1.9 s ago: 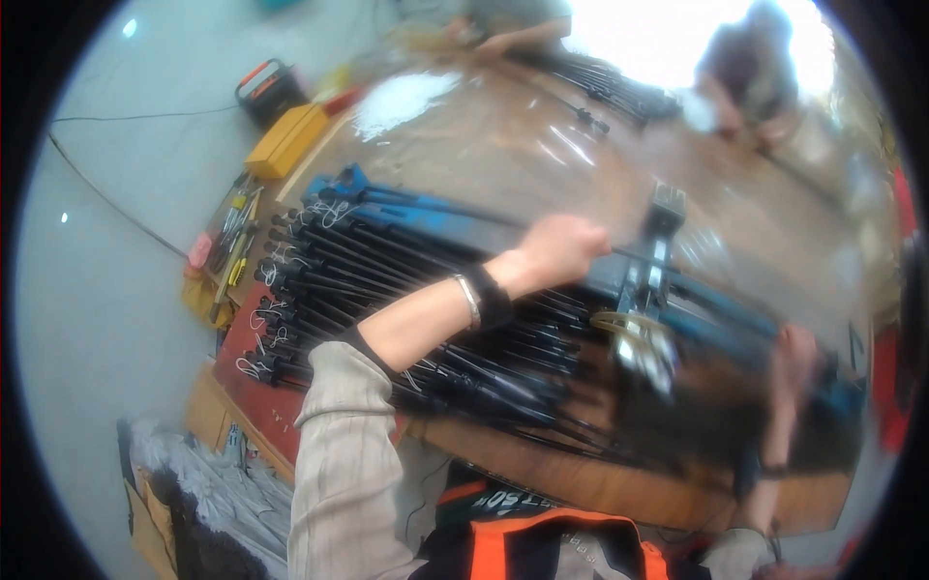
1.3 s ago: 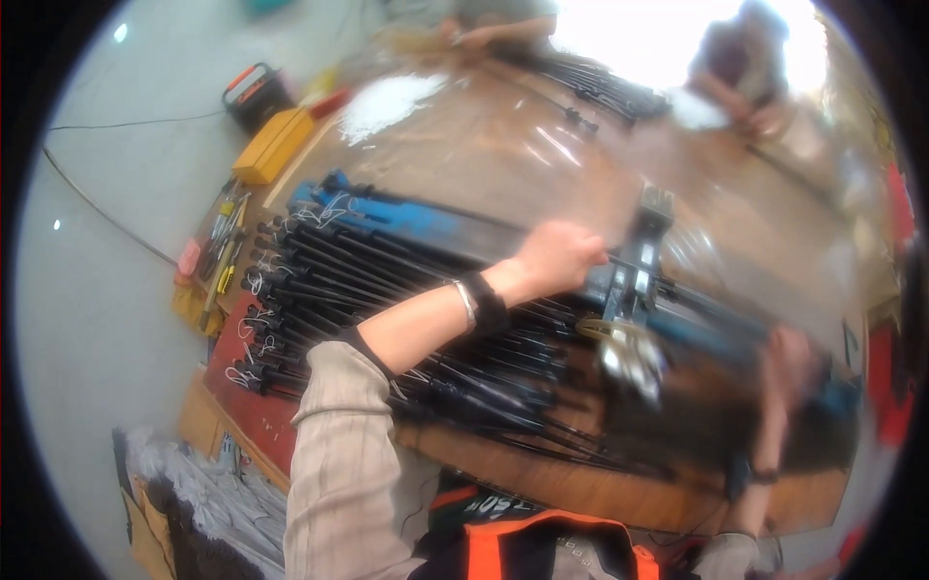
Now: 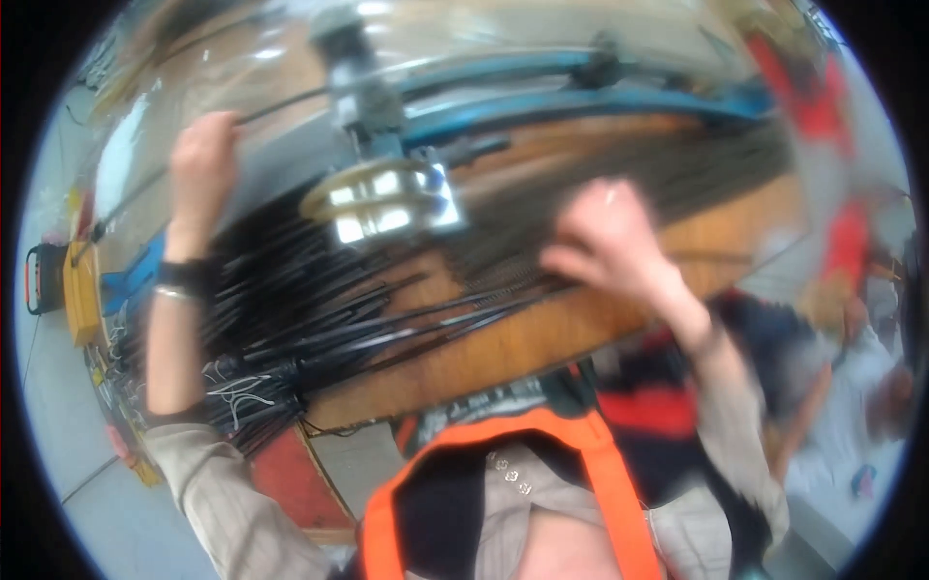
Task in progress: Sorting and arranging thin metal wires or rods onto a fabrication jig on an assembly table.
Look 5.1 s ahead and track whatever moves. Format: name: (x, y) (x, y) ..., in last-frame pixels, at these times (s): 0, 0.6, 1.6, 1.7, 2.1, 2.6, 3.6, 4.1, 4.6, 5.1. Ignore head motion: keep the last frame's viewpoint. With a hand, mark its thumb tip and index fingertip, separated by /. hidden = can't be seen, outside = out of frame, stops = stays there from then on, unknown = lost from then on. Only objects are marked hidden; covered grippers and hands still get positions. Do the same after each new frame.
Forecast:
black umbrella shaft with cord: (196, 145) (215, 83) stops
black umbrella shaft with cord: (377, 325) (350, 312) (161, 255) (169, 245) (177, 238) (255, 153) (255, 169) (251, 173) (221, 152) (223, 82)
black umbrella shaft with cord: hidden hidden (349, 328) (349, 328) (349, 328) (349, 328) (349, 328) (349, 328) (349, 328) (328, 318)
long thin coil spring: hidden hidden outside outside (316, 99) hidden hidden hidden hidden hidden
black jig slider with push rod: (601, 64) (601, 64) (601, 64) (601, 64) (601, 64) (708, 78) stops
left hand: (251, 117)/(251, 108) (542, 306)/(555, 268) (129, 287)/(117, 252) (137, 280)/(126, 245) (151, 261)/(139, 226) (317, 110)/(324, 99) (332, 112)/(323, 119) (327, 110)/(324, 115) (257, 152)/(268, 115) (487, 308)/(500, 268)
right hand: (566, 244)/(570, 222) (632, 251)/(637, 231) (326, 52)/(330, 50) (316, 55)/(323, 53) (335, 102)/(338, 98) (659, 67)/(659, 65) (585, 138)/(580, 121) (512, 159)/(504, 140) (569, 306)/(558, 293) (599, 248)/(597, 229)

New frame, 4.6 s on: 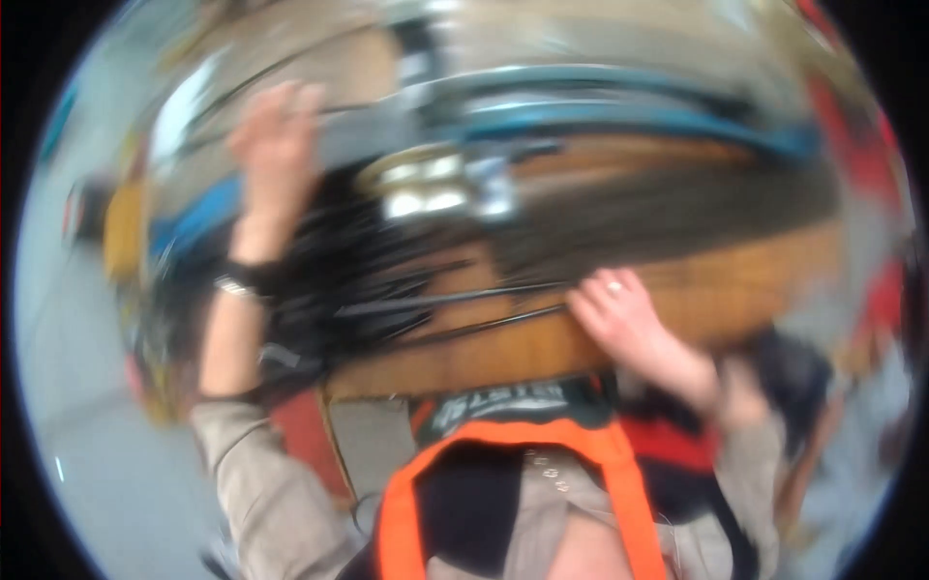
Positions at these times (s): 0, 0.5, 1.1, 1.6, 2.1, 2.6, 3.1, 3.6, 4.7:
black umbrella shaft with cord: (276, 128) (280, 64) stops
black umbrella shaft with cord: (399, 304) (363, 298) (228, 244) (163, 213) (190, 214) (276, 140) (270, 142) (287, 141) (248, 98)
black umbrella shaft with cord: (399, 344) (399, 344) (399, 344) (399, 344) (399, 344) (399, 344) (399, 344) (399, 344) (352, 304)
long thin coil spring: hidden hidden hidden (426, 9) (528, 41) hidden hidden hidden hidden
black jig slider with push rod: (733, 106) (733, 106) (733, 106) (733, 106) (733, 106) (752, 100) (734, 98) (750, 111) (750, 111)
left hand: (317, 132)/(332, 99) (518, 305)/(535, 268) (286, 178)/(311, 87) (146, 229)/(139, 204) (193, 202)/(190, 179) (386, 97)/(382, 95) (398, 94)/(387, 101) (380, 99)/(371, 106) (484, 287)/(496, 265)
right hand: (595, 315)/(586, 301) (629, 262)/(629, 244) (687, 173)/(681, 152) (383, 64)/(378, 55) (531, 58)/(525, 60) (701, 91)/(704, 90) (695, 96)/(692, 85) (587, 164)/(587, 142) (618, 244)/(618, 232)

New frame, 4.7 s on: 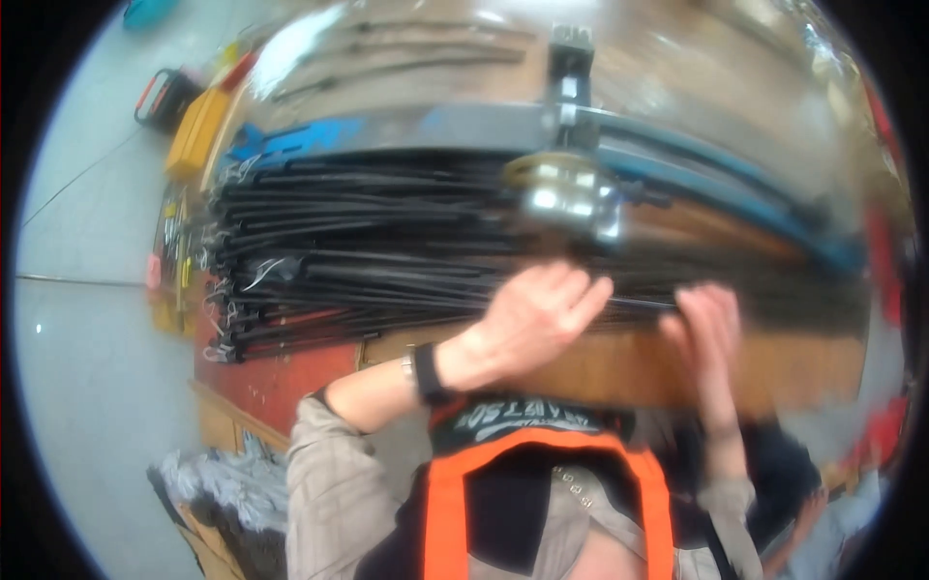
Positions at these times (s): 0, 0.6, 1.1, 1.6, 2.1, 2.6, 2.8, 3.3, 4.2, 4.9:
black umbrella shaft with cord: (428, 284) (273, 129) (297, 146) (320, 119) (301, 157) (404, 107) (402, 113) (408, 112) (428, 96) (431, 54)
long thin coil spring: hidden (590, 67) (666, 91) (624, 67) (721, 141) hidden hidden hidden hidden hidden
black jig slider with push rod: (810, 217) (810, 217) (810, 217) (810, 217) (810, 217) (824, 217) (817, 211) (749, 184) (816, 215) (816, 215)
left hand: (566, 307)/(585, 290) (258, 130)/(266, 93) (309, 135)/(312, 111) (340, 110)/(347, 82) (320, 143)/(326, 124) (518, 108)/(506, 109) (525, 111)/(509, 114) (519, 110)/(505, 114) (507, 92)/(506, 92) (439, 269)/(437, 266)
right hand: (684, 306)/(687, 295) (560, 93)/(563, 88) (648, 104)/(651, 111) (555, 92)/(555, 88) (718, 148)/(712, 148) (793, 198)/(795, 196) (792, 196)/(793, 193) (736, 203)/(735, 187) (633, 253)/(647, 230) (620, 277)/(622, 264)

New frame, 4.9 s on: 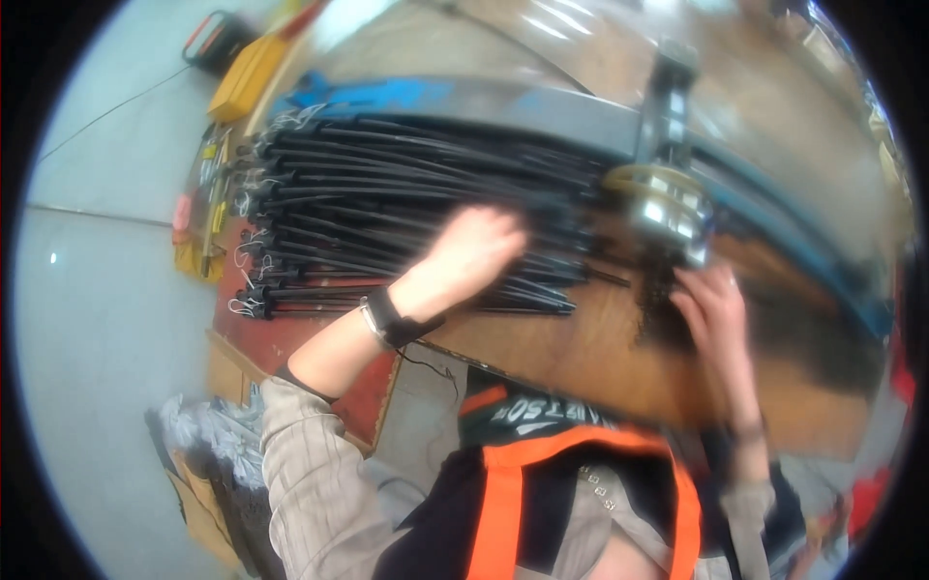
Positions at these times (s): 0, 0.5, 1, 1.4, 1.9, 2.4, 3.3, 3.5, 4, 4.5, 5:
black umbrella shaft with cord: hidden hidden (436, 216) (498, 250) (555, 273) (763, 198) (693, 141) (686, 167) (515, 39) (356, 61) (377, 75)
long thin coil spring: hidden hidden hidden (713, 315) (717, 315) (811, 313) (812, 295) (806, 291) (811, 253) (710, 81) (608, 84)
left hand: (506, 250)/(505, 247) (470, 204)/(474, 195) (458, 207)/(467, 198) (515, 267)/(559, 246) (571, 292)/(612, 279) (761, 228)/(779, 231) (694, 159)/(724, 162) (681, 171)/(718, 171) (540, 56)/(559, 44) (375, 59)/(377, 50) (401, 72)/(400, 66)
right hand: (683, 292)/(688, 280) (669, 298)/(670, 289) (667, 295)/(667, 285) (648, 304)/(655, 287) (663, 319)/(678, 297) (806, 303)/(818, 292) (807, 309)/(815, 296) (794, 282)/(800, 267) (799, 258)/(807, 246) (666, 89)/(663, 89) (614, 101)/(614, 100)

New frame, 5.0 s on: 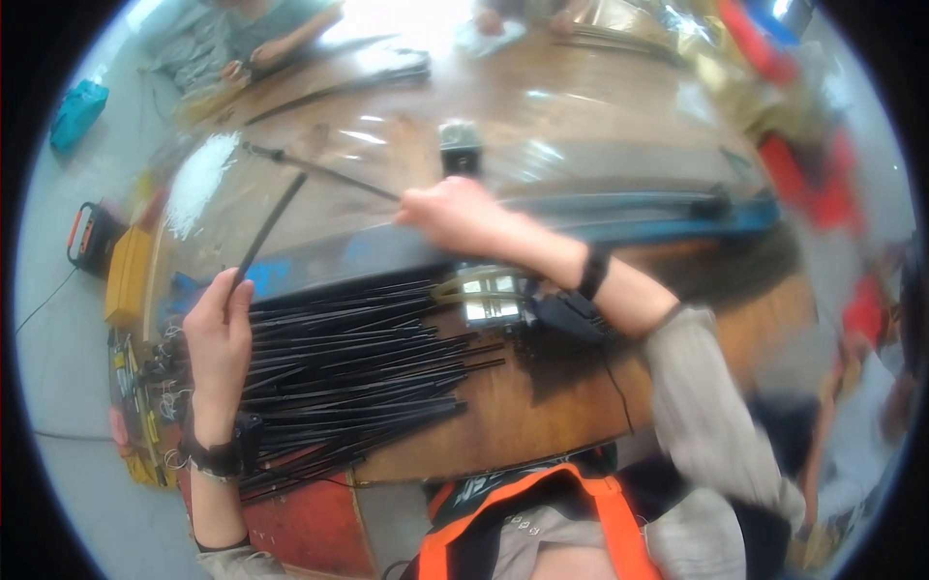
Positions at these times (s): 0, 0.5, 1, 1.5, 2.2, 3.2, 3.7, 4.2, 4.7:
black umbrella shaft with cord: (225, 294) (308, 255) (322, 246) (335, 237) (348, 224) hidden hidden hidden hidden
black umbrella shaft with cord: hidden hidden hidden hidden hidden (289, 498) (316, 495) (349, 479) (631, 283)
black jig slider with push rod: (710, 204) (704, 196) (704, 198) (670, 167) stops
left hand: (241, 285)/(239, 277) (372, 244)/(368, 239) (425, 226)/(408, 234) (419, 216)/(408, 222) (414, 202)/(410, 203) (355, 473)/(345, 468) (403, 459)/(409, 435) (445, 455)/(458, 439) (646, 414)/(644, 405)
right hand: (417, 215)/(417, 213) (678, 195)/(678, 195) (670, 200)/(672, 199) (603, 274)/(598, 253) (564, 300)/(564, 280) (552, 381)/(558, 373) (541, 394)/(530, 384) (543, 397)/(534, 385) (668, 353)/(662, 324)

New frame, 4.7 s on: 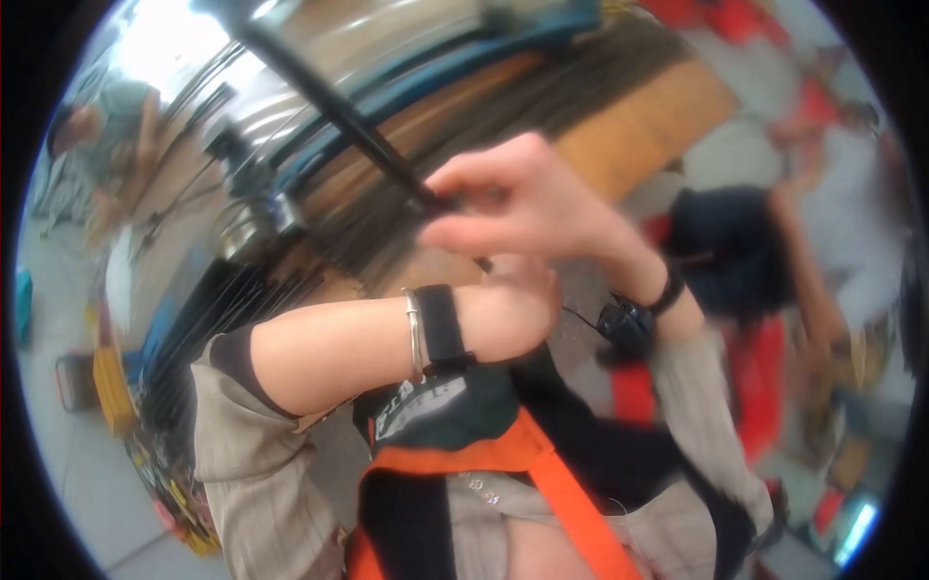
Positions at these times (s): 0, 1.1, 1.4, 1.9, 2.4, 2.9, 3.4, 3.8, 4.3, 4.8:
black umbrella shaft with cord: (392, 167) (492, 223) (433, 213) (263, 345) (251, 365) (234, 410) (205, 402) (140, 539) hidden hidden
left hand: (528, 307)/(525, 296) (517, 355)/(514, 348) (490, 295)/(489, 287) (290, 346)/(296, 314) (266, 363)/(267, 335) (278, 338)/(282, 324) (242, 342)/(242, 337) (140, 530)/(137, 531) (253, 561)/(250, 548) (265, 418)/(251, 411)
right hand: (432, 238)/(427, 199) (468, 216)/(467, 200) (417, 224)/(407, 194) (380, 203)/(373, 197) (329, 260)/(317, 248) (345, 240)/(338, 217) (352, 228)/(334, 207) (431, 16)/(425, 15) (353, 28)/(363, 31) (323, 112)/(335, 118)

